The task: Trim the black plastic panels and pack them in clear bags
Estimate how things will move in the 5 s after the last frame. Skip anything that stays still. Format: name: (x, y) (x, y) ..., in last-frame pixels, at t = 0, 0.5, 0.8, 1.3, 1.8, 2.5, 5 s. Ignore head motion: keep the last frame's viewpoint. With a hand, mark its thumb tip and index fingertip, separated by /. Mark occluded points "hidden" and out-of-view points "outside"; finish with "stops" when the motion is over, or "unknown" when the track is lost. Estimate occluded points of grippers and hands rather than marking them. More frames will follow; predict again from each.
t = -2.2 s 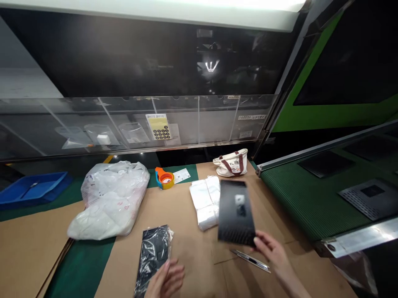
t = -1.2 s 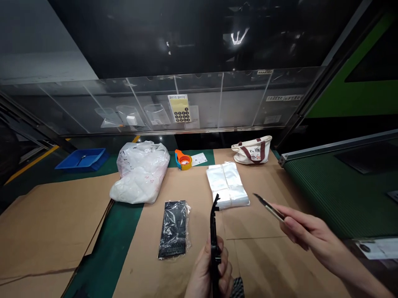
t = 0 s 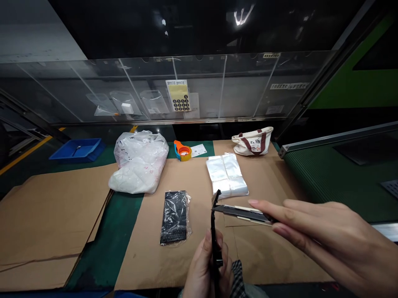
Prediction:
black plastic panel: (215, 242) (214, 242) (214, 241) (204, 228) (215, 232) (241, 232) (260, 212)
utility knife: (246, 214) (244, 214) (243, 214) (246, 210) hidden hidden (255, 224)
left hand: (206, 232)/(219, 247) (207, 235)/(219, 250) (206, 232)/(219, 247) (188, 222)/(180, 213) (208, 241)/(194, 224) (181, 224)/(190, 213) (220, 186)/(220, 186)

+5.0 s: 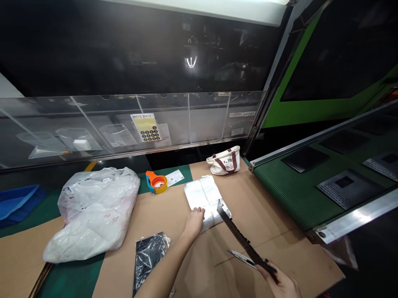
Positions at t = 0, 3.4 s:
black plastic panel: (245, 242) (237, 235)
clear plastic bag: (206, 201) (237, 237)
left hand: (203, 217)/(203, 218) (243, 268)/(244, 244)
right hand: (256, 267)/(255, 264) (243, 269)/(241, 268)

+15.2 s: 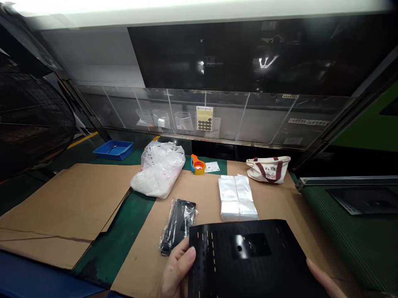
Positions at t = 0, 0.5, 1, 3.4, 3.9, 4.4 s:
black plastic panel: (252, 261) (258, 254) (234, 258) (257, 230) (264, 230) (256, 230)
left hand: (194, 248)/(201, 229) (197, 233)/(204, 225) (180, 223)/(192, 214) (233, 206)/(229, 206) (235, 204)/(235, 206) (234, 205)/(231, 207)

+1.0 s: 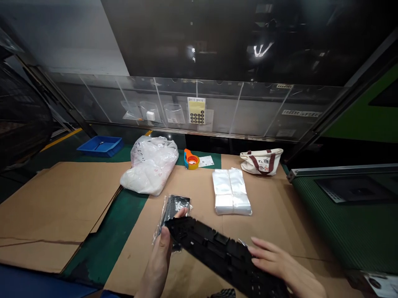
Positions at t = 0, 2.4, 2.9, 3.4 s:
black plastic panel: (225, 257) (250, 222) (256, 222) (248, 222)
left hand: (168, 225)/(182, 212) (226, 200)/(222, 200) (228, 198)/(228, 200) (228, 199)/(224, 201)

